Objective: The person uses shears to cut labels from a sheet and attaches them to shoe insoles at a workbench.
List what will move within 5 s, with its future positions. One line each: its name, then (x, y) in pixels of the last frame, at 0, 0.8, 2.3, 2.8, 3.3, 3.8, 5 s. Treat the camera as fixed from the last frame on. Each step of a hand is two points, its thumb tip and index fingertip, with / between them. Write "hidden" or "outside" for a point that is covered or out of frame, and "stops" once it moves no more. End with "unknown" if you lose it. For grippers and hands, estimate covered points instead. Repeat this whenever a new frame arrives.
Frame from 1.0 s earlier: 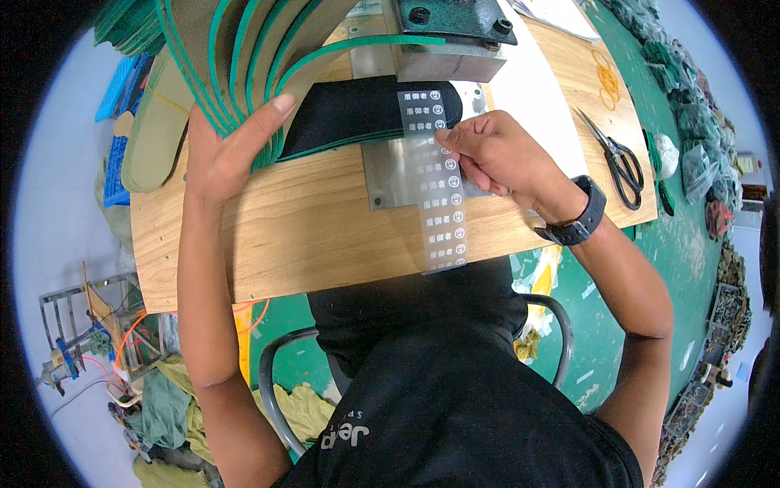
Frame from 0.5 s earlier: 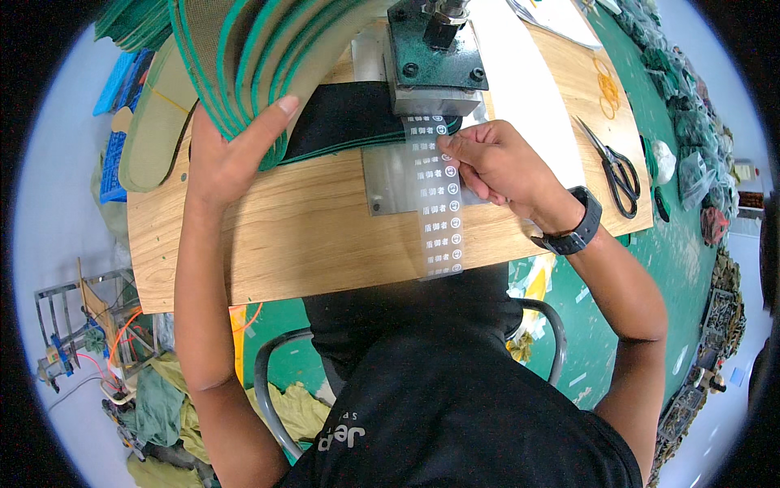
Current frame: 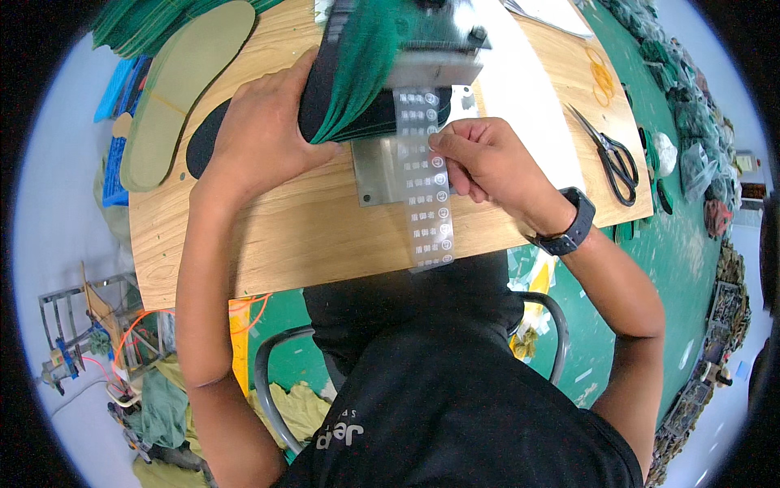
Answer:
stack of green and black insoles: (331, 91) (299, 80) (327, 89) (321, 92) (262, 86) stops
clear strip of printed labels: (425, 178) (425, 178) (423, 185) (453, 181) (421, 177) stops
left hand: (327, 134)/(314, 51) (281, 103)/(276, 81) (318, 137)/(311, 50) (304, 124)/(299, 58) (253, 101)/(244, 96) (253, 98)/(244, 92) (253, 94)/(243, 83)
right hand: (436, 135)/(441, 166) (441, 144)/(448, 174) (432, 132)/(444, 162) (478, 129)/(474, 152) (430, 132)/(442, 154) (430, 136)/(445, 159) (426, 129)/(436, 152)

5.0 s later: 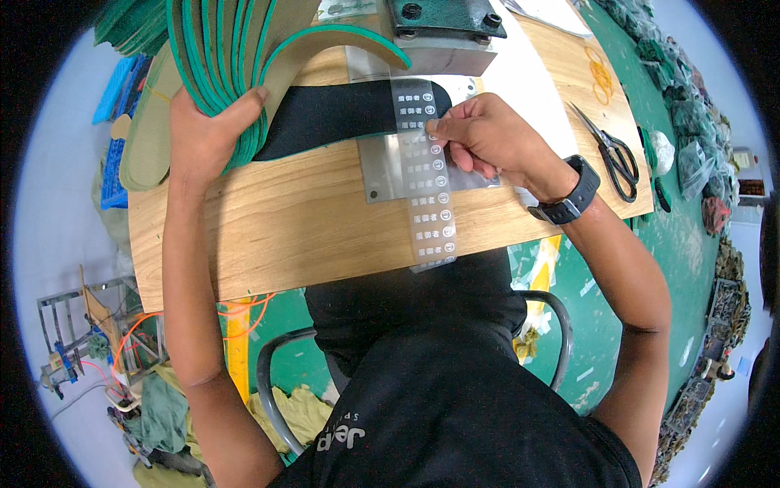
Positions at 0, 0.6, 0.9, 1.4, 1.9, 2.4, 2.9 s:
stack of green and black insoles: (266, 85) (273, 84) (273, 85) (272, 87) (274, 84) (301, 76) (307, 97)
clear strip of printed labels: (425, 173) (424, 172) (424, 173) (425, 172) (426, 182) (425, 177) (527, 188)
left hand: (258, 89)/(247, 78) (263, 94)/(252, 89) (264, 92)/(254, 89) (265, 92)/(254, 84) (272, 99)/(260, 86) (285, 109)/(274, 75) (269, 117)/(277, 73)
right hand: (431, 126)/(442, 149) (433, 128)/(446, 150) (433, 133)/(446, 152) (432, 128)/(444, 151) (436, 128)/(444, 154) (449, 149)/(444, 164) outside

